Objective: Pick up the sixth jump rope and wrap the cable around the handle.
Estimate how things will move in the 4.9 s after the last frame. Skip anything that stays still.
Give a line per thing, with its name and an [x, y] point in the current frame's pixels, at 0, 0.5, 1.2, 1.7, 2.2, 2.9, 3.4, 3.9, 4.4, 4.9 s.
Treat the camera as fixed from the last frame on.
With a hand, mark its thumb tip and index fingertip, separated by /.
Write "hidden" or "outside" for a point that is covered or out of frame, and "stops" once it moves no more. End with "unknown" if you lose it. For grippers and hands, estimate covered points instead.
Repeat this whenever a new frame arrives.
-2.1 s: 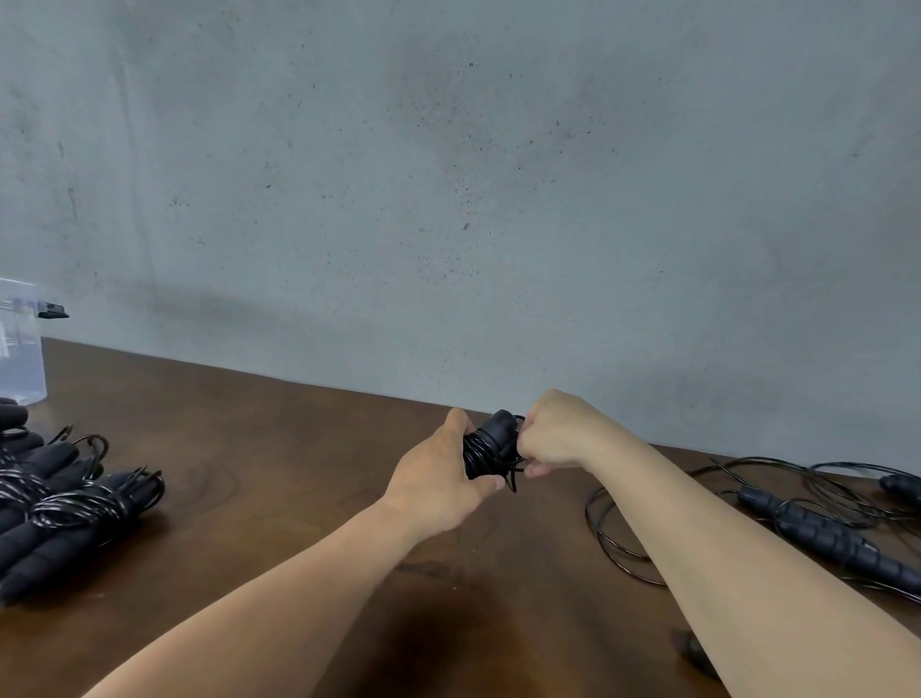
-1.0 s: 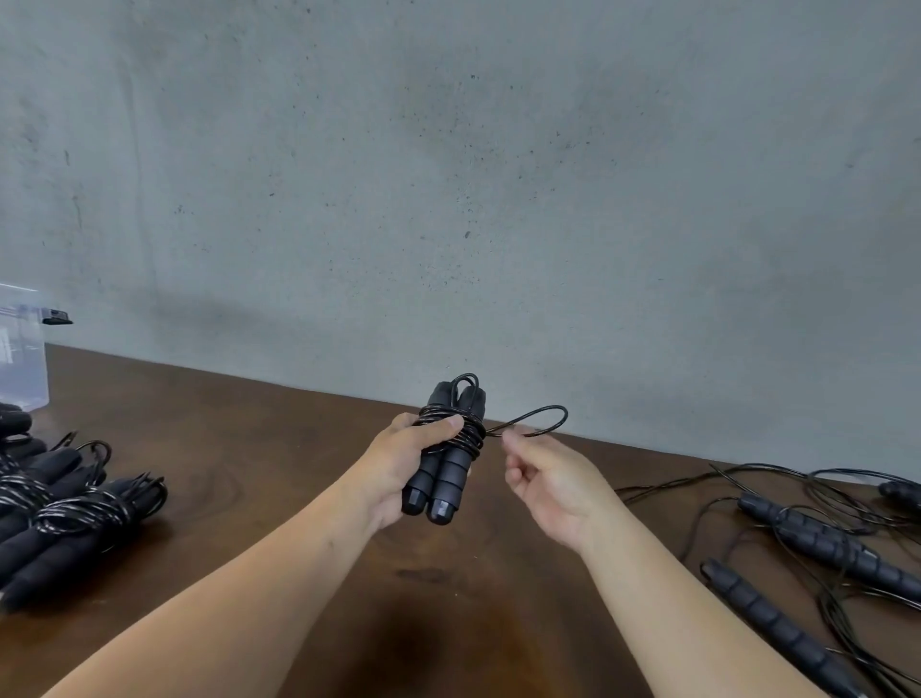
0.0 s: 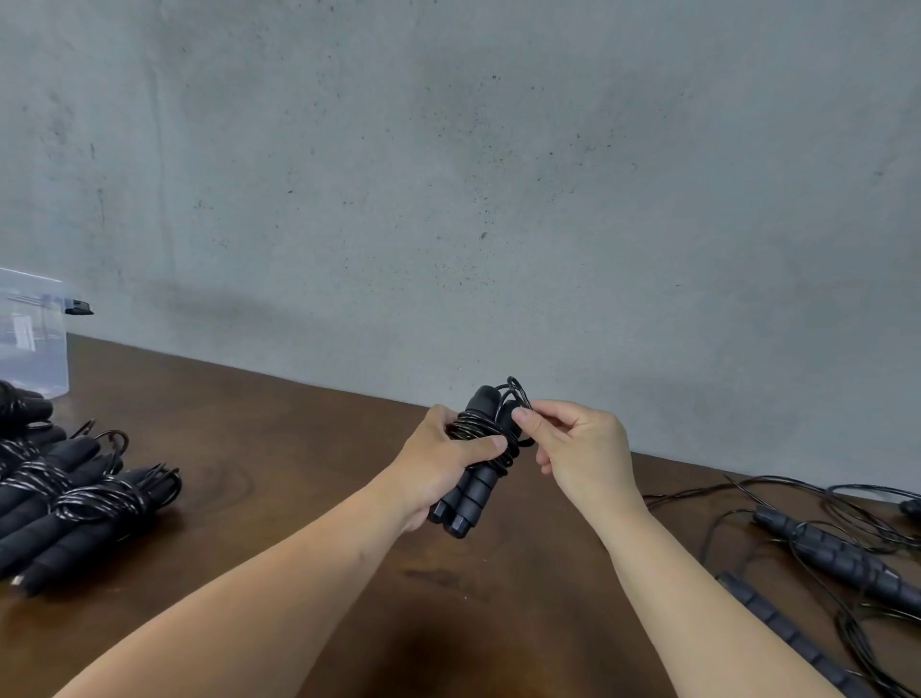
black jump rope with foam handles: [481, 449] [488, 438] [483, 439] [495, 441] [484, 448] [487, 445] [486, 440] [496, 462] [493, 471] [493, 508]
left hand: [505, 442]/[476, 426] [510, 445]/[472, 427] [509, 447]/[470, 427] [518, 440]/[509, 374] [502, 451]/[508, 401] [506, 459]/[494, 380] [505, 457]/[486, 376] [514, 480]/[491, 433] [517, 477]/[506, 445] [513, 511]/[510, 478]
right hand: [519, 407]/[525, 403] [533, 432]/[550, 455] [531, 416]/[530, 409] [534, 416]/[529, 409] [527, 421]/[522, 440] [515, 414]/[532, 443] [510, 419]/[504, 434] [518, 408]/[514, 409] [502, 409]/[507, 415] [506, 452]/[494, 457]

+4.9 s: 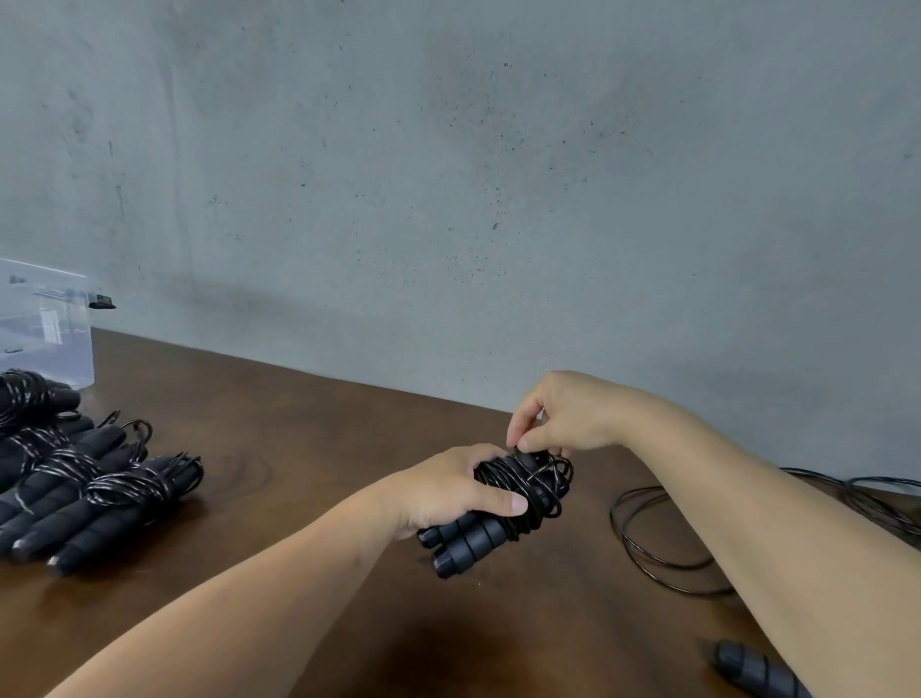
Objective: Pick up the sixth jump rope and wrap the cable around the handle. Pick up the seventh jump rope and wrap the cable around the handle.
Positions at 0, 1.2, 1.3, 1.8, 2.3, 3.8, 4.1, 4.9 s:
black jump rope with foam handles: [507, 496] [263, 409] [205, 406] [35, 417] [40, 427] hidden hidden hidden
black jump rope with foam handles: [760, 674] [760, 674] [760, 674] [760, 674] [760, 674] [760, 674] [788, 677] [771, 562]
left hand: [526, 499]/[524, 467] [245, 366]/[235, 374] [178, 362]/[177, 372] outside/[15, 373] [1, 415]/[18, 394] [844, 637]/[822, 586] outside/[839, 601] [825, 634]/[815, 586]
right hand: [520, 441]/[507, 446] [275, 401]/[277, 416] [217, 393]/[220, 409] [54, 403]/[80, 413] [62, 425]/[79, 437] [879, 531]/[866, 556] [892, 643]/[870, 636] [909, 644]/[848, 568]

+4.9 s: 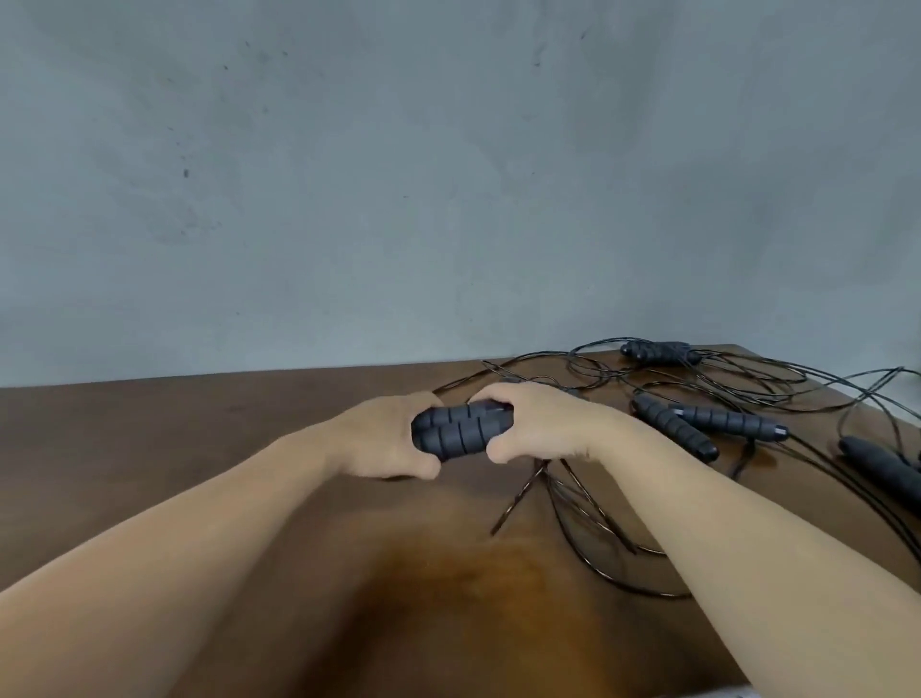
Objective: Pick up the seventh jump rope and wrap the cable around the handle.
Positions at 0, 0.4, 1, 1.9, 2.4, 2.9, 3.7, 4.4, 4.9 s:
black jump rope with foam handles: [460, 429] [303, 304] [29, 303] [4, 353] [64, 383] [95, 425] [49, 327] [70, 379] [61, 311]
left hand: [435, 468]/[443, 434] [315, 326]/[324, 336] [75, 316]/[75, 329] outside [38, 414]/[38, 381] [85, 446]/[116, 416] [49, 357]/[69, 313] [65, 427]/[94, 389] [77, 330]/[78, 301]
right hand: [488, 454]/[466, 412] [404, 355]/[398, 360] [86, 444]/[99, 465] [50, 364]/[32, 364] [74, 417]/[83, 437] [62, 417]/[72, 401] [82, 383]/[93, 419] [75, 345]/[95, 351] [105, 347]/[97, 377]

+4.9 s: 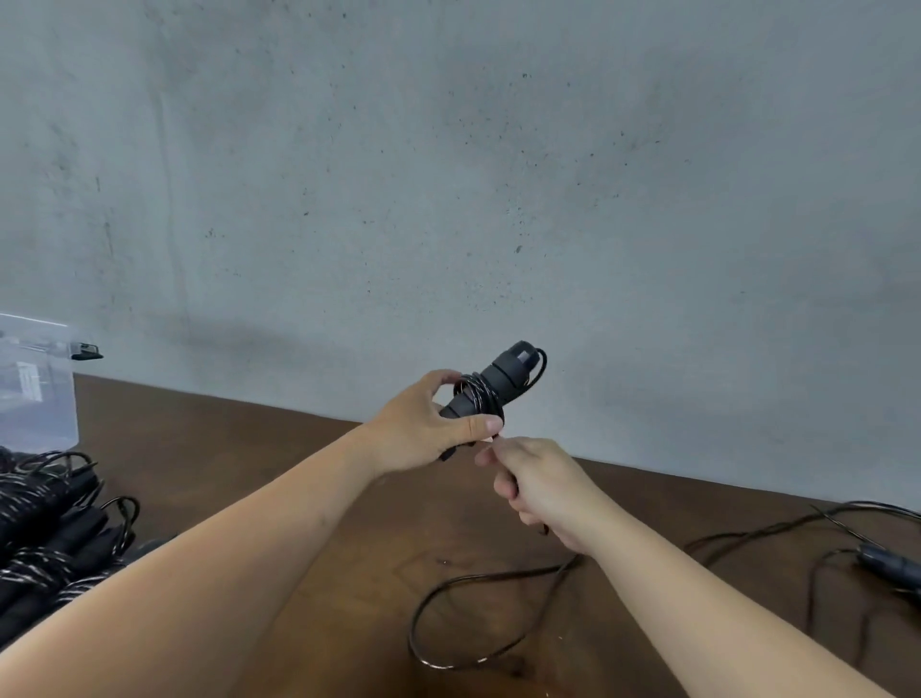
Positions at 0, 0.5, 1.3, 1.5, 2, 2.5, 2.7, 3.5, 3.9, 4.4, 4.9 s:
black jump rope with foam handles: [479, 396] [478, 459] [495, 412] [490, 414] [486, 508] [506, 452] [488, 423] [513, 526] [507, 521] [485, 487] [483, 489]
left hand: [504, 424]/[476, 381] [448, 451]/[470, 414] [511, 442]/[514, 407] [505, 445]/[501, 399] [455, 503]/[494, 479] [491, 496]/[514, 466] [487, 464]/[492, 430] [491, 559]/[515, 495] [545, 505]/[523, 514] [505, 440]/[515, 450] [501, 442]/[510, 449]
right hand: [495, 435]/[478, 464] [490, 475]/[497, 483] [515, 430]/[502, 446] [506, 456]/[497, 490] [513, 490]/[522, 483] [523, 442]/[527, 445] [518, 435]/[515, 463] [534, 509]/[541, 493] [517, 474]/[527, 478] [515, 470]/[511, 496] [539, 491]/[518, 499]

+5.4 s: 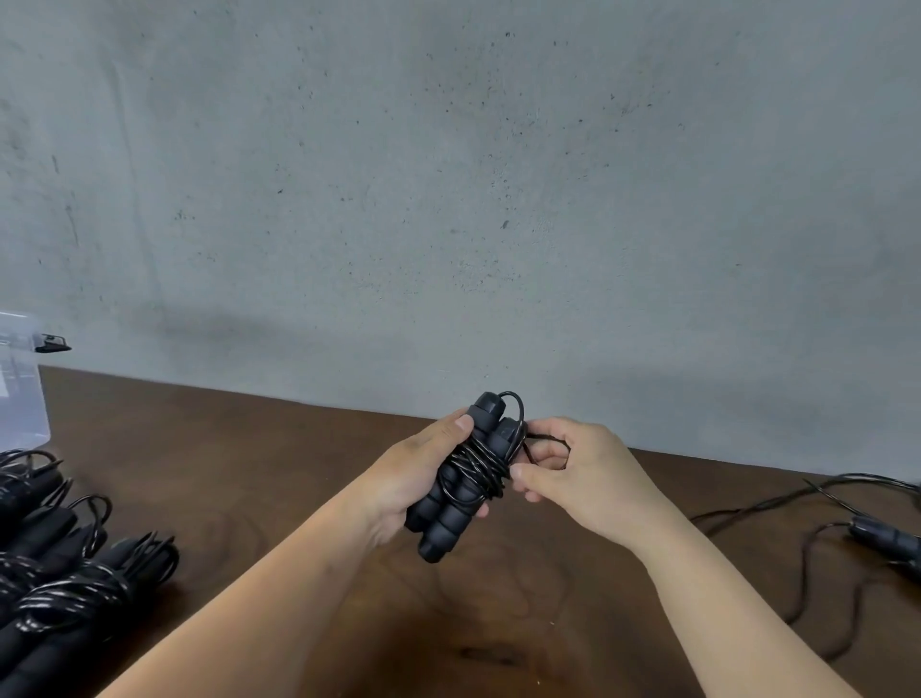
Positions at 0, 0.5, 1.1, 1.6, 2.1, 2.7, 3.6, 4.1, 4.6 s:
black jump rope with foam handles: [469, 474] [483, 476] [477, 480] [478, 496] [482, 479] [482, 466] [442, 445] [261, 476] outside
left hand: [472, 420]/[492, 429] [482, 427]/[498, 455] [481, 429]/[497, 457] [494, 443]/[501, 461] [492, 426]/[495, 446] [485, 398]/[489, 402] [433, 400]/[441, 405] [253, 416]/[262, 438] outside
right hand: [517, 468]/[512, 428] [533, 455]/[547, 419] [543, 430]/[529, 433] [552, 453]/[525, 405] [502, 437]/[511, 446] [504, 424]/[521, 387] [449, 442]/[446, 454] [283, 458]/[282, 481] [3, 534]/[52, 566]

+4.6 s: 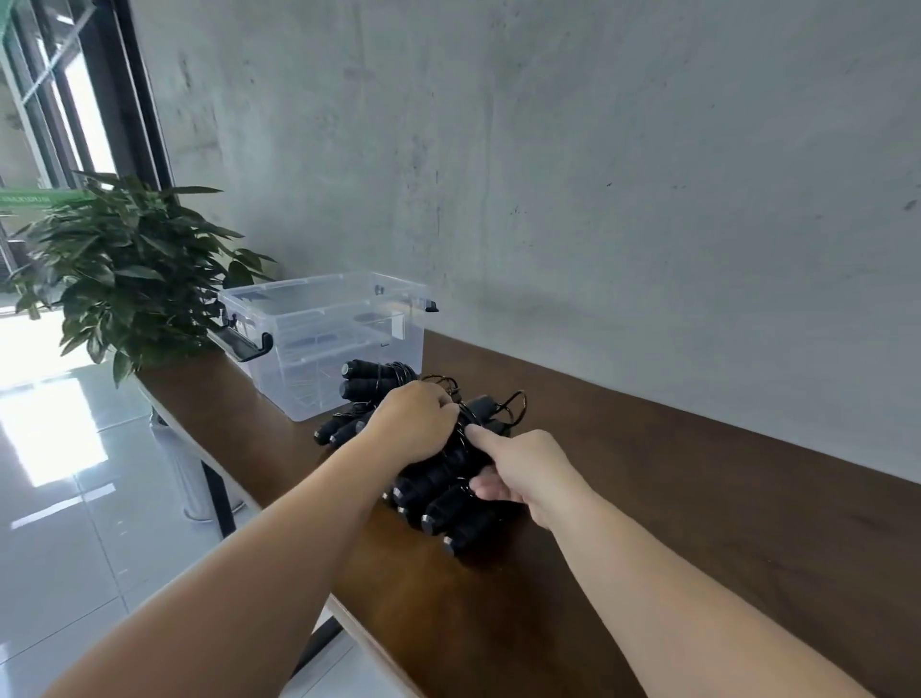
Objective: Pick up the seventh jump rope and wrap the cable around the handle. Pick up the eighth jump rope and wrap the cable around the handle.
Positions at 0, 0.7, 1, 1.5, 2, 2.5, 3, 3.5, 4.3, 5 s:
black jump rope with foam handles: [452, 455] [465, 453] [465, 457] [477, 452] [477, 452] hidden hidden hidden hidden hidden
left hand: [451, 400]/[450, 415] [468, 398]/[463, 400] [475, 395]/[474, 399] [520, 368]/[495, 391] [848, 422]/[803, 461] unknown
right hand: [467, 426]/[479, 457] [473, 418]/[490, 458] [484, 426]/[493, 453] [546, 395]/[548, 429] [872, 465]/outside unknown

